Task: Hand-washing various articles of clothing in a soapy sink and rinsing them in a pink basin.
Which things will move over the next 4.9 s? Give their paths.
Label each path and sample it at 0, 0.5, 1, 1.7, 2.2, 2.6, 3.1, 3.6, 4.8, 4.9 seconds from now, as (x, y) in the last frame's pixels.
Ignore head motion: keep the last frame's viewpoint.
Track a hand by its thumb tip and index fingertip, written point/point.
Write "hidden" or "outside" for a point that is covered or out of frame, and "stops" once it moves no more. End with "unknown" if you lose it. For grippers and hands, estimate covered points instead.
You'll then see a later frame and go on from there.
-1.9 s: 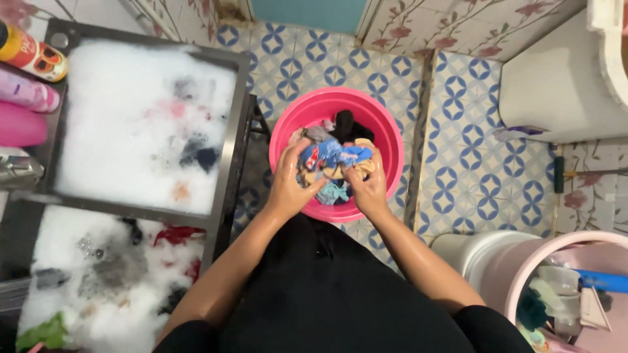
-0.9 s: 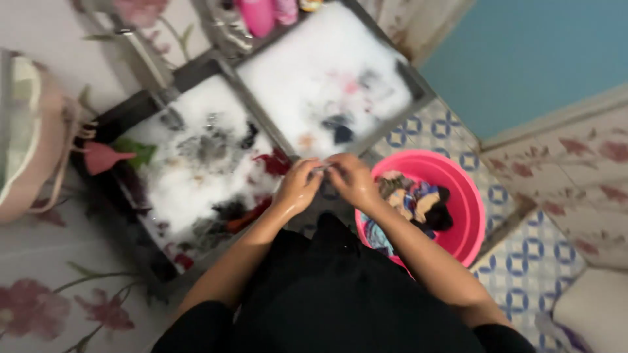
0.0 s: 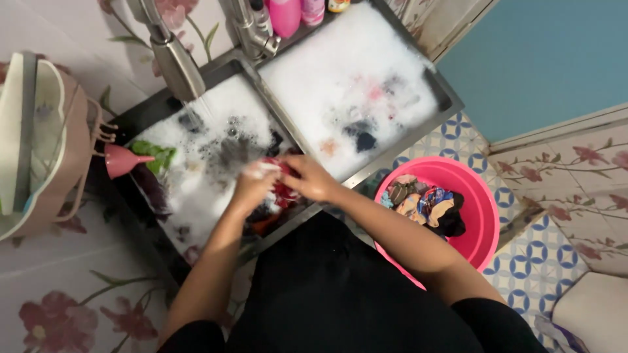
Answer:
red garment with white print: (279, 181) (262, 187) (222, 143) (218, 152) (212, 147) (216, 160) (220, 167) (231, 175) (287, 160) (302, 165)
left hand: (276, 172)/(278, 167) (266, 167)/(277, 167) (196, 123)/(212, 122) (204, 146)/(217, 141) (202, 143)/(213, 137) (201, 158)/(205, 151) (214, 162)/(222, 164) (224, 166)/(236, 166) (313, 179)/(308, 165) (325, 180)/(319, 167)
right hand: (282, 178)/(277, 162) (269, 181)/(260, 167) (232, 156)/(232, 131) (212, 139)/(212, 132) (190, 147)/(197, 139) (215, 166)/(209, 155) (202, 167)/(199, 169) (217, 174)/(210, 174) (286, 157)/(292, 145) (304, 161)/(310, 150)

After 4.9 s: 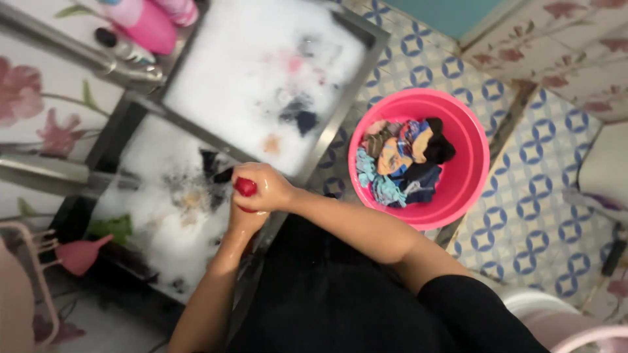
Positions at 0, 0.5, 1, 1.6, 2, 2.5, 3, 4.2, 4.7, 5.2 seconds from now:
red garment with white print: (245, 189) (417, 170) (398, 179) stops
orange garment: (254, 240) (254, 240) (254, 240) (249, 216) (255, 195) (243, 187) hidden (247, 181) (243, 186) (241, 194)
left hand: (273, 196)/(262, 184) (415, 185)/(425, 144) (378, 206)/(378, 183) (256, 179)/(256, 174) (251, 173)/(251, 178) (236, 178)/(251, 174) (241, 195)/(261, 193) (235, 182)/(254, 186) (226, 176)/(234, 167) (245, 201)/(218, 170)
right hand: (236, 197)/(238, 184) (406, 189)/(429, 162) (420, 219)/(421, 207) (317, 167)/(313, 162) (267, 186)/(258, 166) (240, 200)/(230, 194) (237, 184)/(241, 185) (257, 187)/(255, 185) (230, 172)/(236, 178) (242, 177)/(238, 183)

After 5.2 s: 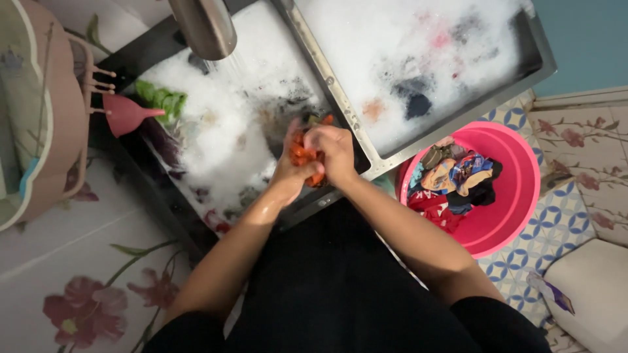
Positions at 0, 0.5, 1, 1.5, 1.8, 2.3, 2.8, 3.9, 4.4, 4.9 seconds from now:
orange garment: (306, 155) (295, 139) (305, 133) (312, 141) (388, 199) (451, 163) stops
black garment with striped patch: hidden hidden hidden hidden hidden (286, 197) (286, 197) (288, 158) (280, 145) (296, 148)
left hand: (321, 169)/(299, 121) (317, 156)/(303, 130) (326, 162)/(317, 142) (341, 160)/(335, 144) (391, 188)/(394, 162) (401, 207)/(416, 189) (388, 206)/(390, 190) (284, 148)/(284, 141) (303, 146)/(310, 147) (293, 145)/(313, 164)
right hand: (319, 140)/(310, 143) (277, 148)/(276, 118) (288, 122)/(291, 124) (305, 128)/(312, 138) (369, 201)/(385, 187) (428, 197)/(458, 183) (400, 229)/(403, 221) (304, 162)/(291, 138) (279, 175)/(272, 168) (299, 151)/(296, 144)

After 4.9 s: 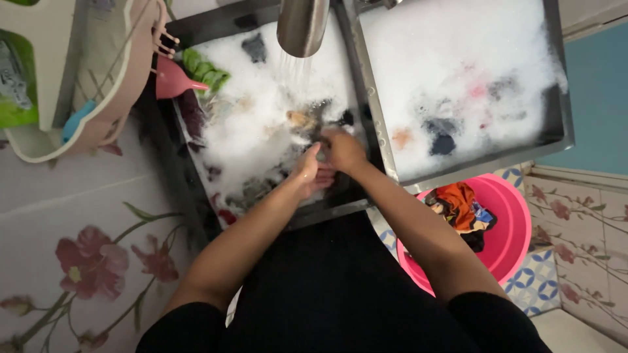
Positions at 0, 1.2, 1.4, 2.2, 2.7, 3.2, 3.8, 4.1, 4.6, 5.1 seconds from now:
black garment with striped patch: (326, 149) (322, 134) (327, 152) (337, 134) (326, 148) (325, 147) (318, 151) (382, 173) (483, 256) (412, 227)
left hand: (319, 145)/(332, 168) (326, 131)/(298, 119) (335, 170)/(317, 120) (344, 153)/(333, 118) (317, 142)/(331, 128) (344, 120)/(336, 138) (333, 118)/(329, 135) (429, 152)/(418, 166) (536, 265)/(544, 257) (387, 225)/(394, 214)
right hand: (325, 152)/(323, 144) (344, 146)/(335, 122) (334, 161)/(325, 140) (376, 115)/(368, 112) (374, 113)/(307, 126) (314, 174)/(315, 148) (304, 165)/(325, 127) (367, 180)/(411, 148) (469, 252)/(522, 261) (408, 260)/(427, 243)

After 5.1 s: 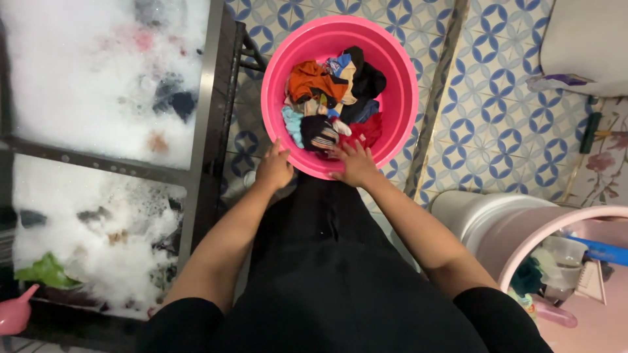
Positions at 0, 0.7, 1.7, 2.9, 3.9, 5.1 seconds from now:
plain black garment: (171, 238) (171, 238) (160, 204) (125, 193) (85, 214) (201, 196)
left hand: (291, 165)/(288, 148) (281, 165)/(281, 148) (131, 260)/(150, 250) (101, 215)/(104, 201) (45, 271)/(2, 272) (188, 197)/(164, 177)
right hand: (329, 175)/(334, 142) (307, 163)/(305, 146) (137, 231)/(136, 219) (90, 238)/(83, 237) (28, 255)/(28, 243) (159, 262)/(152, 248)

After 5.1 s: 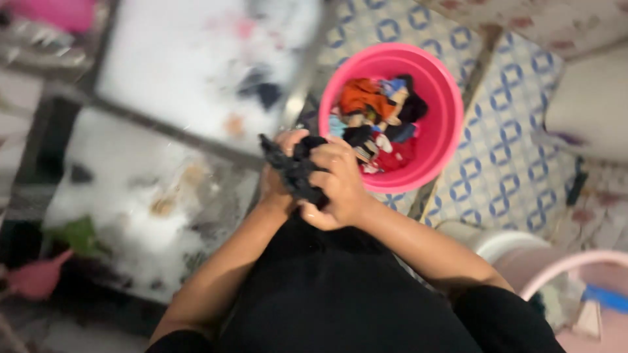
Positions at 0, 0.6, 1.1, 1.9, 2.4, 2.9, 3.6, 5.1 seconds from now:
plain black garment: (297, 169) (406, 122) stops
small beige garment: (163, 205) (163, 205) (163, 205) (186, 176) (149, 179) (166, 181) (160, 187) (164, 197)
left hand: (312, 156)/(301, 133) (327, 182)/(323, 168) (365, 167)/(363, 148) (173, 199)/(183, 195) (159, 176)/(172, 165) (192, 176)/(188, 166) (154, 186)/(168, 173) (185, 172)/(170, 158)
right hand: (300, 200)/(312, 179) (395, 200)/(402, 185) (386, 169)/(392, 154) (201, 183)/(177, 175) (148, 206)/(145, 202) (151, 215)/(155, 219) (152, 202)/(163, 207) (169, 211)/(145, 194)

